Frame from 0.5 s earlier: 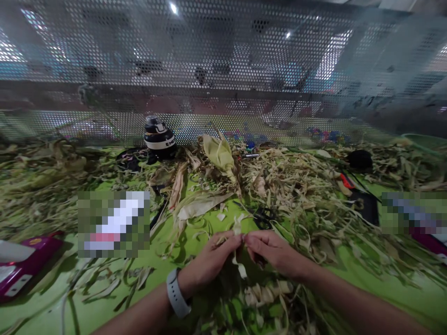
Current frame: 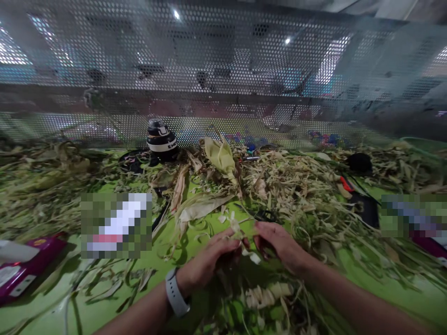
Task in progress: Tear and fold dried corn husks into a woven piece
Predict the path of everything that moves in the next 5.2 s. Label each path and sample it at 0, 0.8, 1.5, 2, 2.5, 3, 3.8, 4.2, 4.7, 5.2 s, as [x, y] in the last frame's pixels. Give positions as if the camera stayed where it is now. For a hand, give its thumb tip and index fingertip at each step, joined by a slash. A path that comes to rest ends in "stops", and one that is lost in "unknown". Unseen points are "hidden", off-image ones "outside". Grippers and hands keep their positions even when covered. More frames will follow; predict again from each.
small folded corn husk strip piece: [242, 240] [244, 231] [250, 238] [242, 234] [244, 236] [246, 235] [250, 239] [247, 241] [234, 235] [245, 258]
left hand: [241, 241]/[244, 249] [245, 239]/[244, 247] [249, 245]/[254, 248] [243, 238]/[248, 240] [245, 238]/[236, 249] [247, 245]/[242, 255] [248, 244]/[244, 245] [245, 241]/[243, 247] [237, 229]/[233, 234] [248, 255]/[235, 267]
right hand: [254, 224]/[258, 247] [255, 245]/[252, 231] [257, 225]/[259, 235] [246, 249]/[254, 266] [252, 249]/[259, 247] [256, 229]/[260, 247] [256, 229]/[262, 252] [261, 228]/[260, 240] [251, 238]/[258, 253] [251, 241]/[252, 242]

